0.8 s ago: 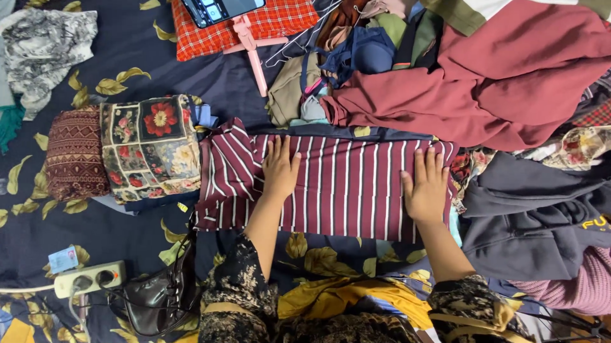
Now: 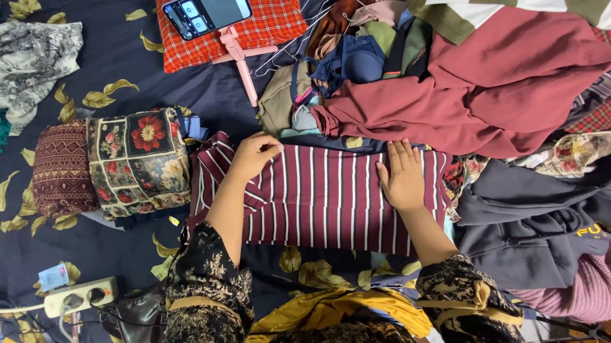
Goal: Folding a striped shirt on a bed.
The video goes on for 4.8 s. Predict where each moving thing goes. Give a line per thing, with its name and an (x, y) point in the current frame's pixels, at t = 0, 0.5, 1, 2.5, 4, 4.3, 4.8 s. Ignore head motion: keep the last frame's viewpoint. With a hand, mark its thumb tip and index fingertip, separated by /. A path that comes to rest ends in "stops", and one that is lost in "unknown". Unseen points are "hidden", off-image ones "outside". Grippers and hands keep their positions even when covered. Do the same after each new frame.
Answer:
maroon shirt with white stripes: (322, 197) (322, 196) (330, 193) (337, 187) (341, 185) (343, 189) (334, 192)
left hand: (282, 147)/(280, 146) (317, 151)/(314, 146) (346, 145)/(343, 144) (376, 135)/(370, 134) (379, 135)/(372, 135) (379, 143)/(374, 136) (337, 169)/(331, 147)
right hand: (379, 163)/(391, 142) (415, 164)/(418, 153) (365, 153)/(371, 146) (458, 158)/(457, 148) (466, 147)/(470, 148) (463, 145)/(470, 137) (378, 177)/(404, 150)

